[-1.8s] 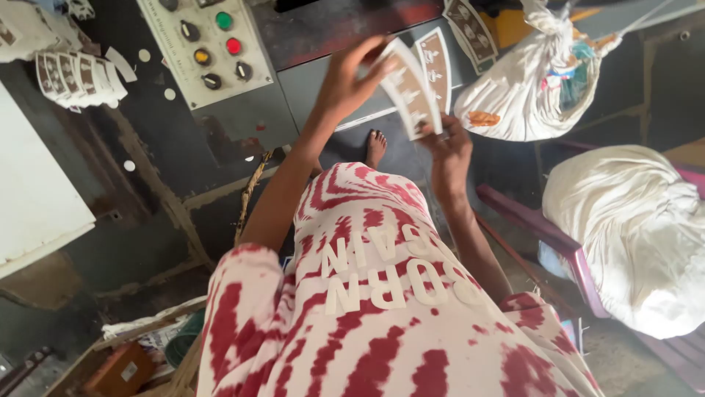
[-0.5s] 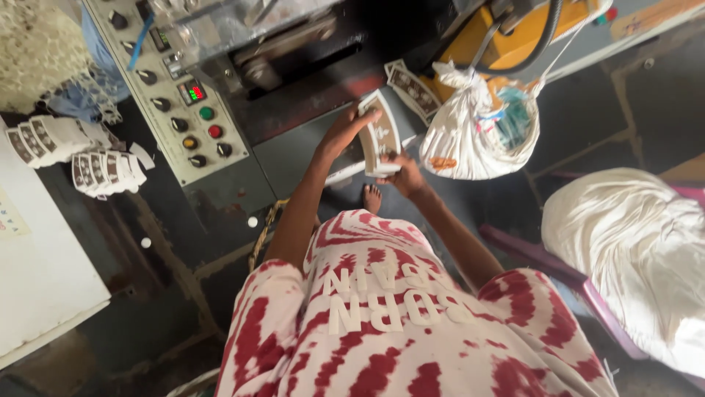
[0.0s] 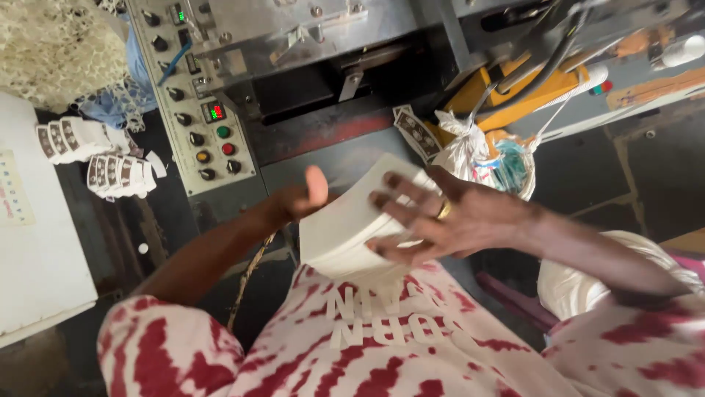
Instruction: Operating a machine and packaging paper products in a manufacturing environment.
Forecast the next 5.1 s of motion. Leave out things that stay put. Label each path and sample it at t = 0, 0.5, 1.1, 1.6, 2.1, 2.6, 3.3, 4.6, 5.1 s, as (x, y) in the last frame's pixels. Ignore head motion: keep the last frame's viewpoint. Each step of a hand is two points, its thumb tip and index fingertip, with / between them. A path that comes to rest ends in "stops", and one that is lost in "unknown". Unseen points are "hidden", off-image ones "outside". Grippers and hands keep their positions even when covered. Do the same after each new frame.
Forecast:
stack of printed paper cup blanks: (363, 226) (372, 250) (295, 310) (334, 391) outside outside outside outside outside
left hand: (319, 187)/(357, 184) (358, 245)/(373, 249) (278, 284)/(311, 282) (331, 353)/(356, 365) outside outside outside outside outside
right hand: (431, 220)/(371, 223) (397, 205)/(329, 254) (282, 323)/(300, 249) outside outside outside outside outside outside

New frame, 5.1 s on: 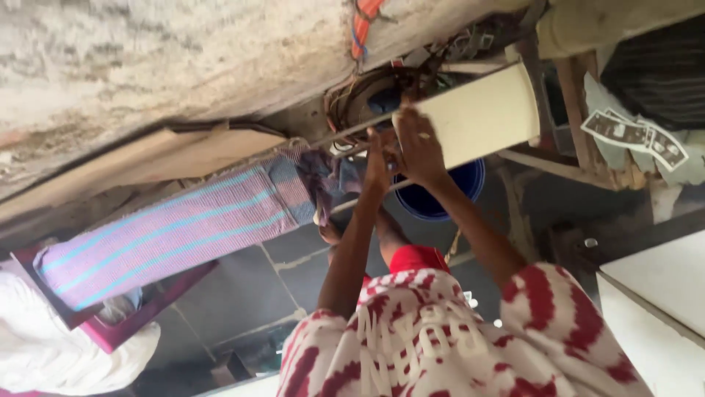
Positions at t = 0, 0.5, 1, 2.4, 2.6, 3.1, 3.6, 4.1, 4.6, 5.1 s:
stack of printed paper cup blanks: (430, 130) (433, 155) stops
left hand: (369, 138)/(388, 134) (355, 224)/(356, 208) (257, 374)/(253, 361) outside outside outside outside outside outside outside
right hand: (393, 152)/(413, 116) (382, 237)/(374, 241) outside outside outside outside outside outside outside outside

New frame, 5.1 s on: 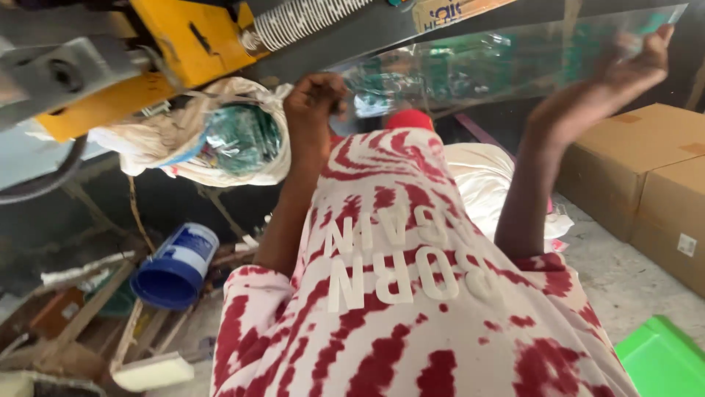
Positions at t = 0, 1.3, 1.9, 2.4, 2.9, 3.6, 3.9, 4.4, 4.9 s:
clear plastic sleeve with green print: (485, 64) (470, 120) (331, 79) (379, 87) (414, 53) (425, 107) (449, 75) (514, 73) (467, 67)
long stack of paper cups: (308, 15) (308, 15) (301, 3) (401, 90) (400, 103) (395, 99) (414, 66) (459, 63) (425, 50)
left hand: (343, 92)/(342, 90) (457, 224)/(437, 217) (267, 63)/(249, 39) (355, 54)/(361, 14) (376, 84)/(386, 56) (439, 130)/(434, 80) (435, 100)/(451, 93) (470, 123)/(467, 81) (447, 81)/(446, 77)
right hand: (627, 45)/(649, 32) (520, 200)/(546, 181) (351, 16)/outside (393, 59)/(398, 23) (392, 75)/(385, 45) (418, 100)/(417, 68) (443, 109)/(413, 71) (552, 66)/(535, 61) (491, 60)/(491, 48)

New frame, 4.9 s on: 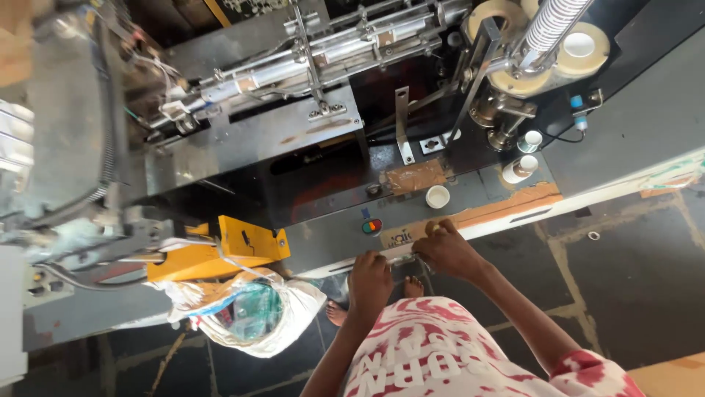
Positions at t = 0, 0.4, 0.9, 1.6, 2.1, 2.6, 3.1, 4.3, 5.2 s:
clear plastic sleeve with green print: (401, 259) (474, 289) (410, 262) (426, 264) (395, 274) (398, 285) (447, 275) hidden hidden
long stack of paper cups: (401, 261) (476, 289) (423, 269) (437, 266) (400, 275) (401, 292) (446, 291) hidden hidden
short stack of paper cups: (437, 197) (437, 197) (437, 197) (437, 197) (437, 197) (437, 197) (437, 197) (426, 260) (417, 269)
left hand: (388, 266)/(387, 264) (384, 262)/(392, 255) (401, 259)/(401, 244) (386, 263)/(389, 253) (395, 276)/(393, 266) (394, 267)/(395, 272) (446, 277)/(445, 284) (434, 268)/(435, 249) (433, 290)/(430, 263)
right hand: (418, 256)/(415, 250) (405, 286)/(400, 285) (408, 244)/(404, 246) (395, 273)/(393, 252) (405, 266)/(403, 260) (412, 291)/(402, 283) (465, 248)/(470, 248) outside unknown

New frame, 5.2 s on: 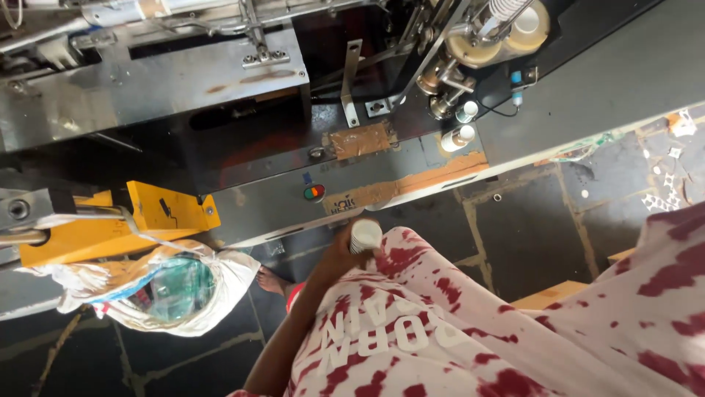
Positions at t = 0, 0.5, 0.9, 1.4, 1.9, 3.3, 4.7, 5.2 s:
short stack of paper cups: (365, 237) (315, 171) (289, 197) hidden hidden hidden hidden hidden
long stack of paper cups: (507, 9) (364, 100) (329, 146) (275, 178) (269, 182) (267, 196) stops
clear plastic sleeve with green print: hidden hidden hidden hidden hidden hidden outside (169, 301)
left hand: (380, 256)/(376, 230) (342, 181)/(309, 151) (317, 202)/(289, 172) (245, 195)/(237, 175) (311, 181)/(306, 159) (283, 230)/(268, 218) outside (144, 299)/(138, 274)

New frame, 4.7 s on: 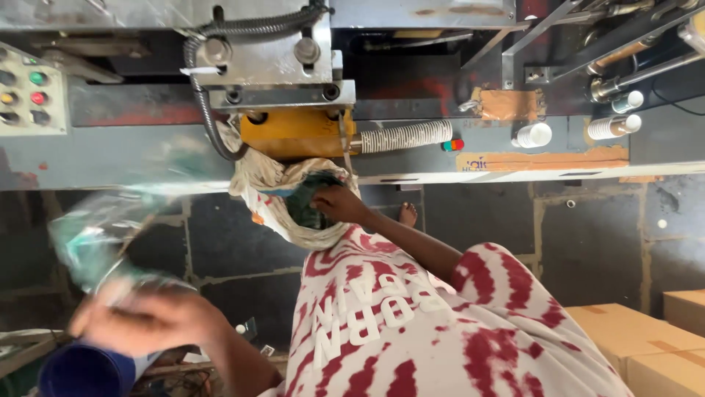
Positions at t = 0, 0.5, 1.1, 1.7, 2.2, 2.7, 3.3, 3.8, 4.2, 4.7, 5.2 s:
long stack of paper cups: (407, 137) (407, 137) (407, 137) (407, 137) (407, 137) (407, 137) (407, 137) (407, 137) (403, 136) (403, 173) (439, 188)
clear plastic sleeve with green print: (110, 232) (347, 202) (465, 138) (462, 169) (395, 183) (438, 186) (474, 200) (478, 223) (423, 178) (382, 152) (409, 156)
left hand: (139, 281)/(138, 278) (345, 191)/(343, 167) (460, 203)/(459, 193) (373, 189)/(372, 185) (393, 180)/(383, 182) (443, 178)/(431, 181) (465, 189)/(467, 188) (475, 266)/(465, 261) (386, 174)/(389, 157) (369, 142)/(371, 123) (394, 144)/(403, 120)
right hand: (315, 204)/(312, 200) (365, 204)/(374, 206) (493, 144)/(482, 147) (539, 153)/(531, 160) (398, 195)/(403, 198) (447, 189)/(456, 194) (489, 215)/(493, 208) (519, 267)/(540, 251) (450, 153)/(449, 135) (422, 190)/(419, 170) (458, 167)/(462, 139)

